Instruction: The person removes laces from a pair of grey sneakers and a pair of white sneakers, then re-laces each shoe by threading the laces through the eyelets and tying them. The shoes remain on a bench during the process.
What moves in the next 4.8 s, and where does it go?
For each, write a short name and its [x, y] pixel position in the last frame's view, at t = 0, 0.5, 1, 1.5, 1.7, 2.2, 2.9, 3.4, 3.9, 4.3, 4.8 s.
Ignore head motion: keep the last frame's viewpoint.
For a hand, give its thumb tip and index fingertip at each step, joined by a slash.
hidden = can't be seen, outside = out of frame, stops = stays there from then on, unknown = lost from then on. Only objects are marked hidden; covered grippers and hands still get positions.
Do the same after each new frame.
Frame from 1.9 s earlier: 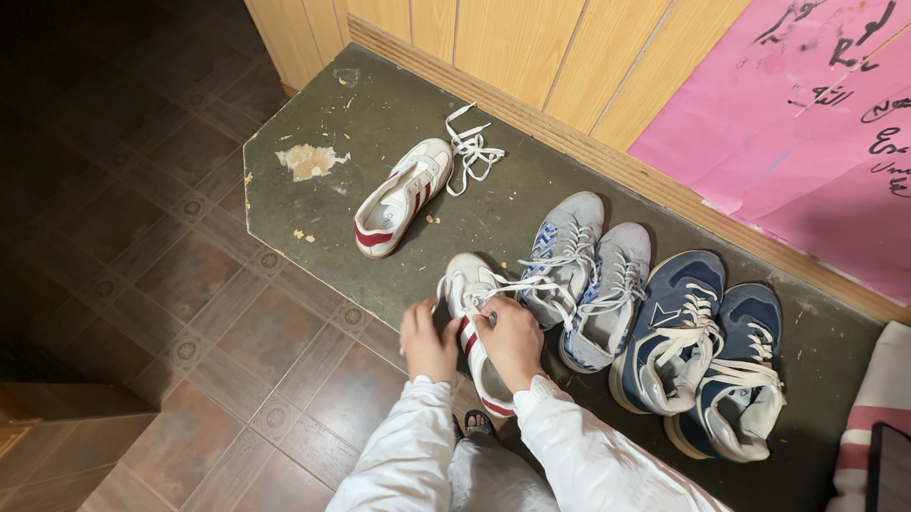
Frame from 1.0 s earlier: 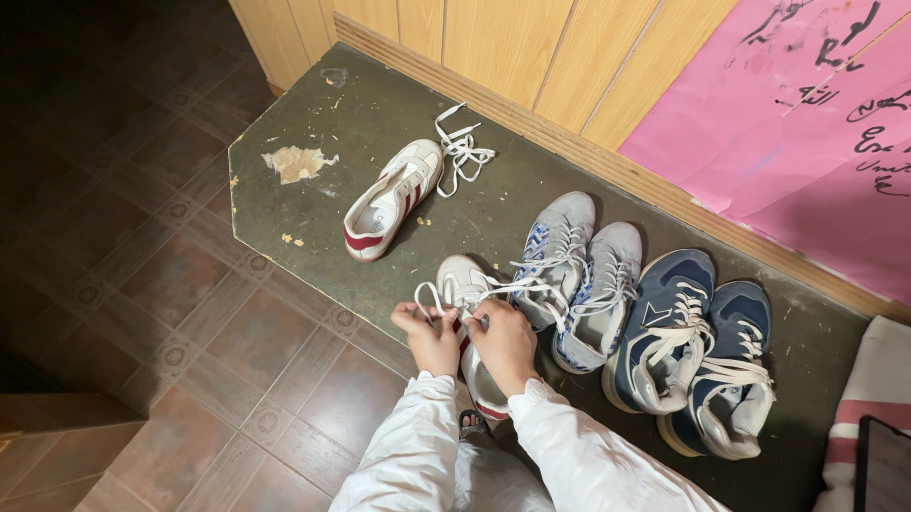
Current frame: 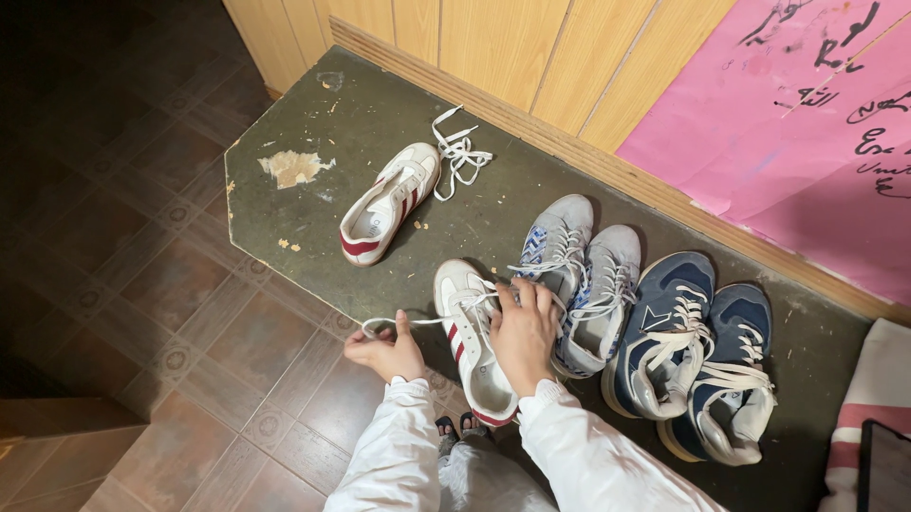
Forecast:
white shoelace: [434, 317] [460, 304] [475, 297] [483, 295] [491, 296] [476, 287] [483, 288] [460, 289] [443, 296] [471, 297] [477, 308]
left hand: [401, 313]/[360, 329] [400, 320]/[372, 310] [441, 305]/[427, 312] [438, 324]/[418, 297] [476, 312]/[461, 287] [437, 290]/[440, 290] [452, 280]/[436, 272] [414, 281]/[427, 295] [363, 301]/[373, 305] [486, 299]/[475, 277] [470, 308]/[466, 298]
right hand: [496, 314]/[499, 291] [492, 297]/[503, 295] [497, 290]/[510, 291] [495, 295]/[505, 292] [492, 301]/[494, 293] [503, 285]/[517, 301] [512, 284]/[504, 280] [498, 286]/[491, 283] [503, 293]/[496, 288] [502, 296]/[486, 285] [497, 302]/[495, 289]

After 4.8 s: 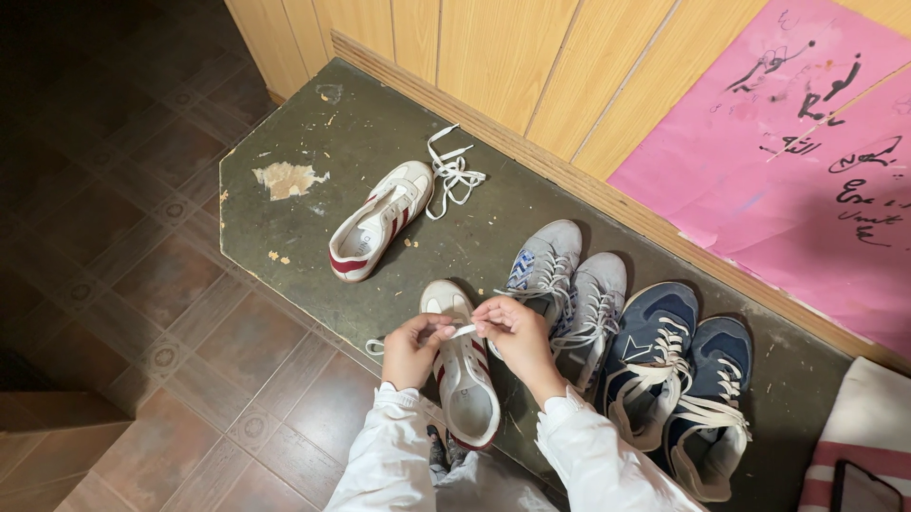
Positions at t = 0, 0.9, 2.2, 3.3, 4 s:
left hand: [450, 331]/[447, 320] [452, 344]/[453, 335] [461, 351]/[439, 332] [447, 349]/[437, 352] [441, 347]/[431, 348]
right hand: [477, 326]/[477, 314] [474, 339]/[474, 327] [496, 329]/[494, 317] [496, 309]/[514, 301] [467, 327]/[467, 318]

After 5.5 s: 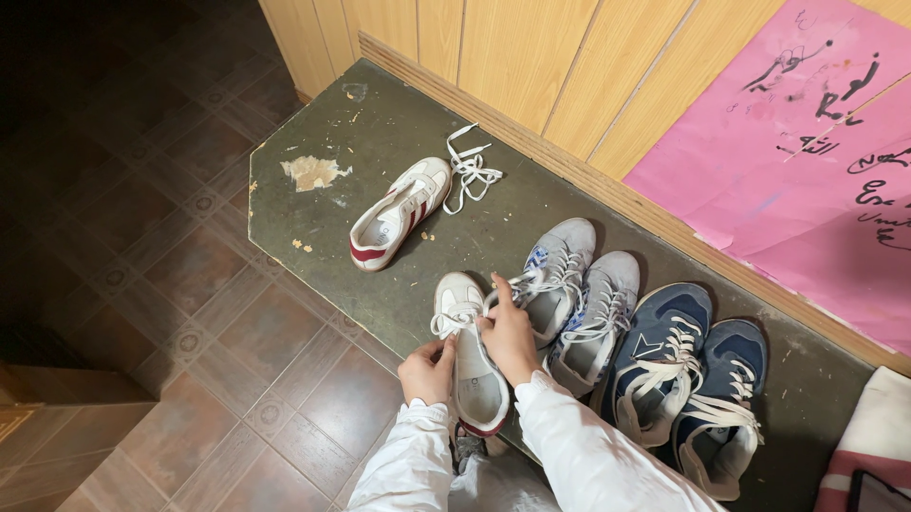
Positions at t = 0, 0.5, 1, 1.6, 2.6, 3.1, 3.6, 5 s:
white shoelace: [475, 311] [486, 301] [490, 305] [500, 298] [486, 299] [472, 303] [491, 329] [493, 326]
left hand: [452, 337]/[444, 341] [453, 339]/[445, 345] [452, 338]/[445, 344] [451, 339]/[443, 343] [461, 313]/[468, 319] [402, 315]/[413, 317] [458, 331]/[433, 319] [445, 339]/[450, 340]
right hand: [479, 320]/[495, 276] [492, 311]/[520, 278] [505, 313]/[517, 280] [530, 290]/[557, 271] [526, 273]/[515, 267] [583, 245]/[572, 235] [542, 269]/[541, 257] [463, 340]/[462, 338]

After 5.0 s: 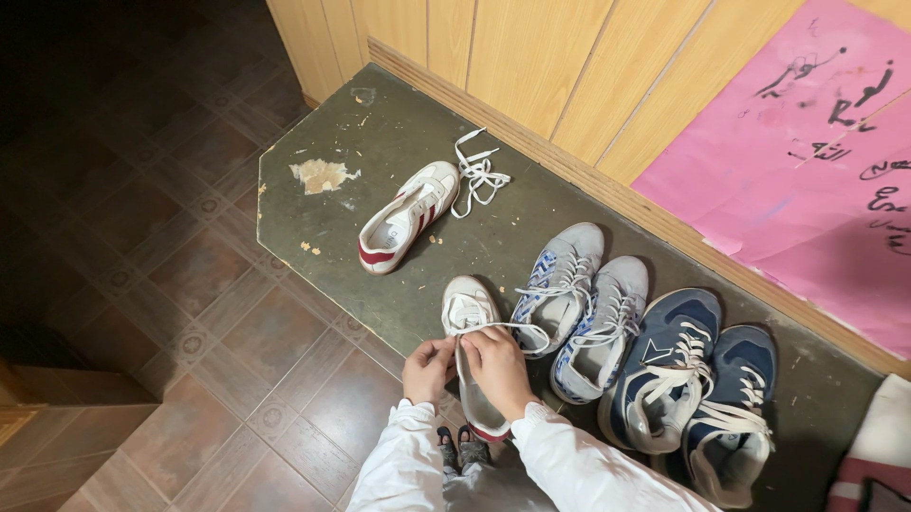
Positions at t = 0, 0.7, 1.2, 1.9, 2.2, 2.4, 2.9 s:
white shoelace: [495, 327] [451, 338] [440, 344] [472, 327] [468, 330] [454, 338] [439, 355]
left hand: [448, 340]/[452, 341] [392, 350]/[394, 350] [368, 344]/[371, 345] [456, 346]/[456, 336] [447, 344]/[446, 342] [430, 340]/[432, 338] [386, 342]/[387, 344]
right hand: [466, 341]/[464, 338] [459, 344]/[473, 330] [462, 345]/[494, 312] [462, 351]/[509, 305] stops

